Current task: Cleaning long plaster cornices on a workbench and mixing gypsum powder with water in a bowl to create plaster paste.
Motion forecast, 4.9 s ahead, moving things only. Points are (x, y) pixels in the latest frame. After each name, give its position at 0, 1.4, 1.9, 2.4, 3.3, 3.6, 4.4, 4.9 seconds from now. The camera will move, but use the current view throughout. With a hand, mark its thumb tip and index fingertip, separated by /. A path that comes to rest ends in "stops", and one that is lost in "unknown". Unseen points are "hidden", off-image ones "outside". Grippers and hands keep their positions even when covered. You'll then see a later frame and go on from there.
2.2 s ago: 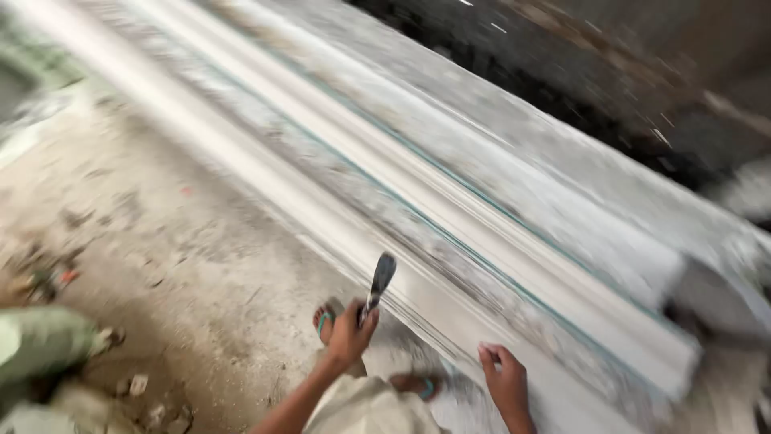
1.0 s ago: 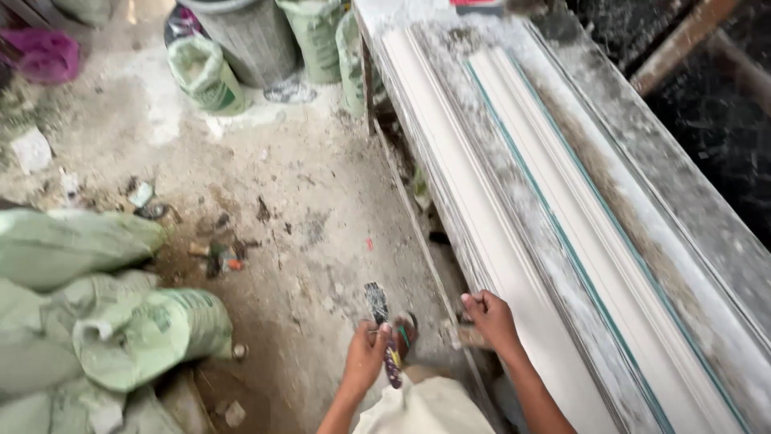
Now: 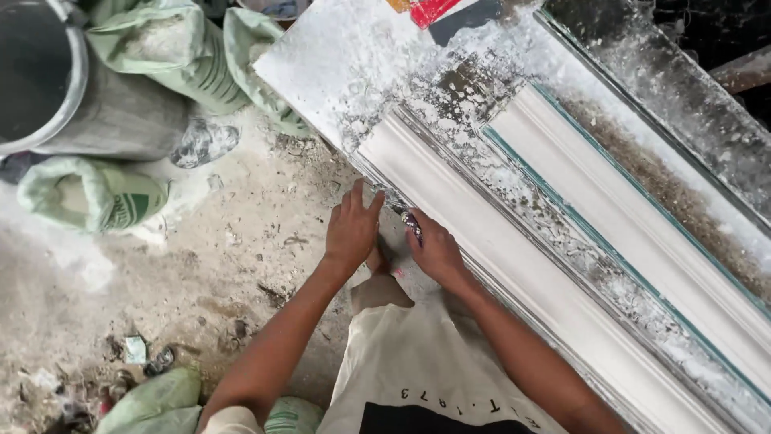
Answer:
putty knife with purple and yellow handle: (402, 213) (380, 189) (371, 178) (371, 175) (365, 157) (354, 167) (277, 128) (446, 278)
left hand: (372, 218)/(377, 188) (356, 193)/(360, 173) (354, 175)/(353, 160) (346, 172)/(352, 155) (346, 165)/(343, 154) (335, 162)/(345, 158) (251, 108)/(275, 116) (422, 265)/(420, 266)
right hand: (408, 229)/(414, 209) (382, 205)/(387, 191) (371, 187)/(377, 174) (376, 192)/(385, 176) (443, 278)/(446, 270) (449, 272)/(452, 282) (410, 256)/(412, 261) (401, 258)/(398, 256)

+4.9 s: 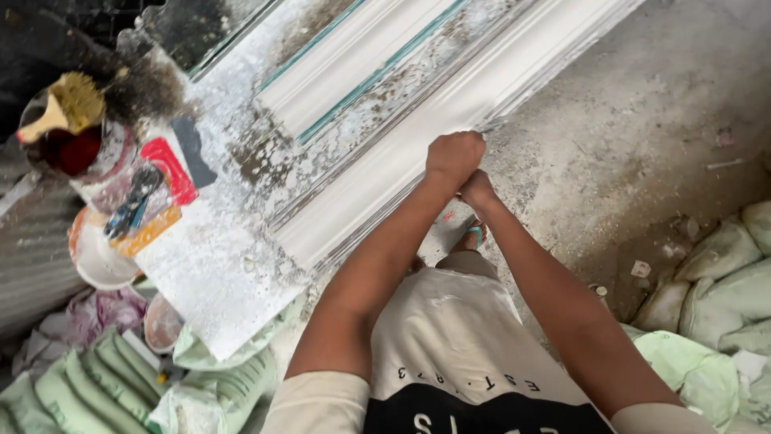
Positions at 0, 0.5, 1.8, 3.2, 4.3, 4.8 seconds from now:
putty knife with purple and yellow handle: (484, 130) (373, 216) (667, 12) (663, 12) outside outside
left hand: (467, 154)/(467, 156) (364, 226)/(358, 223) (641, 35)/(630, 44) (658, 28)/(653, 9) outside outside
right hand: (453, 175)/(450, 178) (434, 191)/(436, 198) (563, 103)/(559, 99) outside outside outside

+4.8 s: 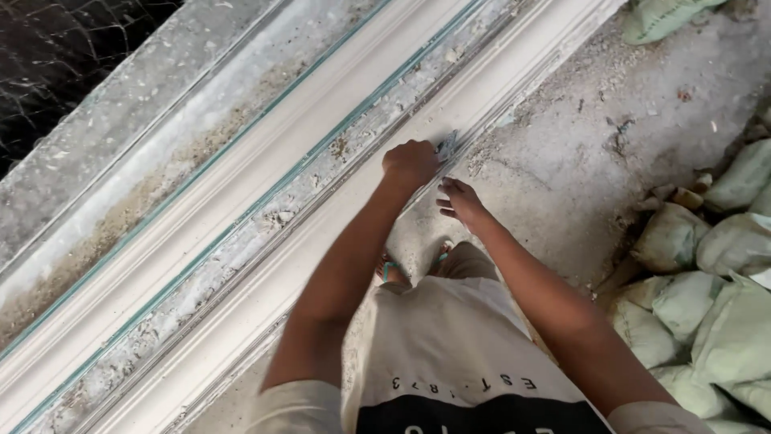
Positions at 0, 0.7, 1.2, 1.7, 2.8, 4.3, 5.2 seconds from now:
putty knife with purple and yellow handle: (441, 149) (505, 120) (414, 200) (481, 146) (567, 85) outside outside
left hand: (434, 159)/(425, 163) (494, 136)/(481, 140) (412, 213)/(395, 211) (478, 155)/(459, 162) (562, 105)/(544, 109) (693, 14)/outside outside/(694, 4)
right hand: (446, 182)/(443, 177) (514, 140)/(519, 133) (527, 125)/(532, 123) (532, 129)/(528, 132) (581, 114)/(584, 100) (667, 57)/(669, 35) (707, 48)/(699, 39)

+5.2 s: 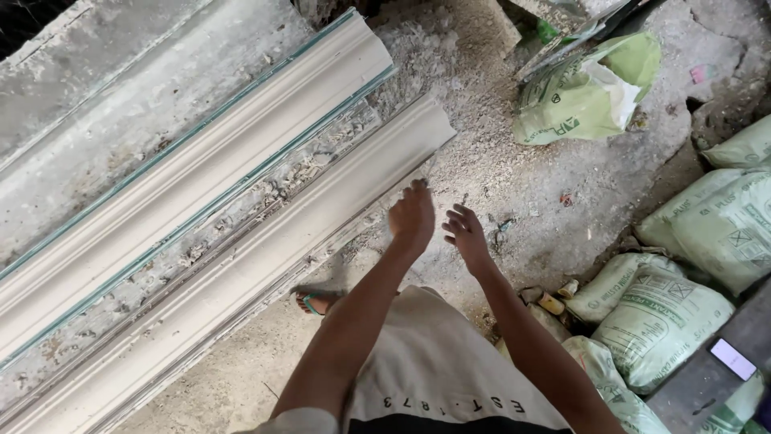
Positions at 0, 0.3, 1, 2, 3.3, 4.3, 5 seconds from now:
putty knife with purple and yellow handle: (422, 184) (442, 162) (280, 307) outside outside outside outside
left hand: (424, 190)/(417, 190) (448, 171)/(437, 176) (298, 329)/(275, 325) outside outside outside outside
right hand: (452, 220)/(453, 205) (442, 221)/(440, 213) (366, 274)/(378, 272) outside outside outside outside

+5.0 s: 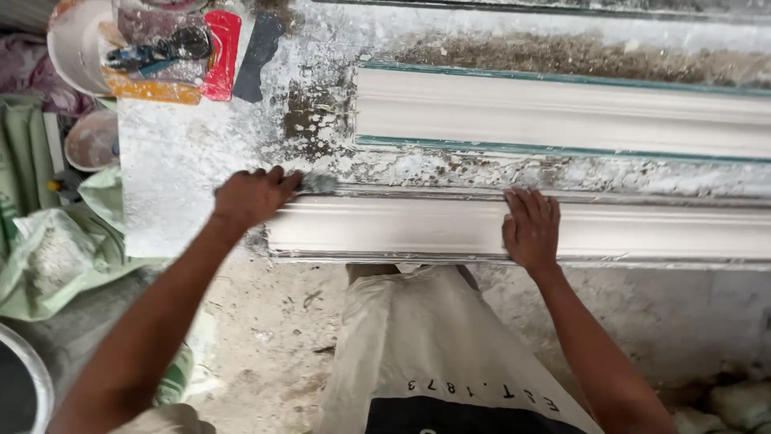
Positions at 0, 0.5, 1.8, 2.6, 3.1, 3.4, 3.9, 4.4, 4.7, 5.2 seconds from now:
putty knife with purple and yellow handle: (307, 183) (424, 205) (246, 144) (290, 83) stops
green plastic hand brush: hidden hidden hidden hidden hidden outside hidden outside (418, 112) (484, 109)
left hand: (291, 189)/(295, 168) (404, 199)/(398, 189) (254, 157)/(239, 147) (316, 152)/(298, 126) (464, 231)/(472, 192) (479, 71)/(472, 45) unknown
right hand: (510, 215)/(509, 193) (503, 223)/(504, 204) (458, 230)/(458, 228) (453, 206)/(451, 215) (480, 180)/(438, 165) (547, 114)/(530, 94) unknown

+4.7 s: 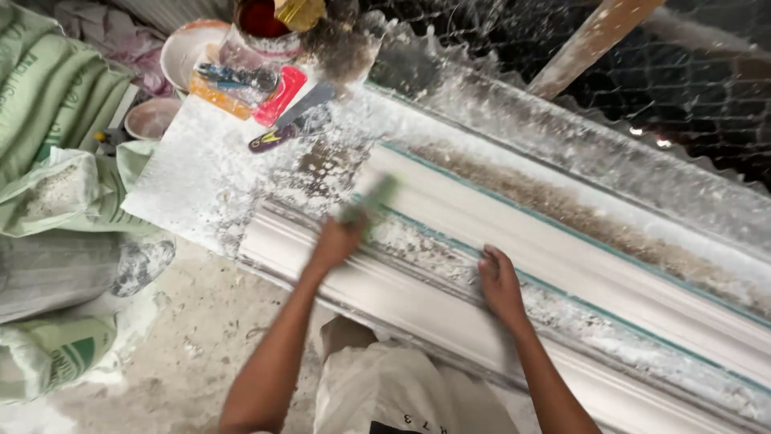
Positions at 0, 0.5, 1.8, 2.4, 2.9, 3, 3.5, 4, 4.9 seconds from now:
green plastic hand brush: (371, 203) (418, 223) (244, 203) (414, 294) (305, 300) (426, 392) (392, 349) (303, 200) (508, 322)
left hand: (364, 219)/(360, 222) (409, 244)/(404, 217) (252, 214)/(235, 182) (427, 317)/(426, 300) (300, 310)/(305, 299) (423, 402)/(418, 359) (384, 348)/(368, 330) (292, 194)/(294, 189) (517, 324)/(499, 284)
right hand: (481, 264)/(487, 248) (463, 289)/(470, 276) (408, 297)/(417, 278) (500, 393)/(519, 386) (513, 430)/(492, 414) (519, 428)/(495, 408) (530, 430)/(515, 415) (555, 426)/(541, 430) (569, 350)/(576, 336)

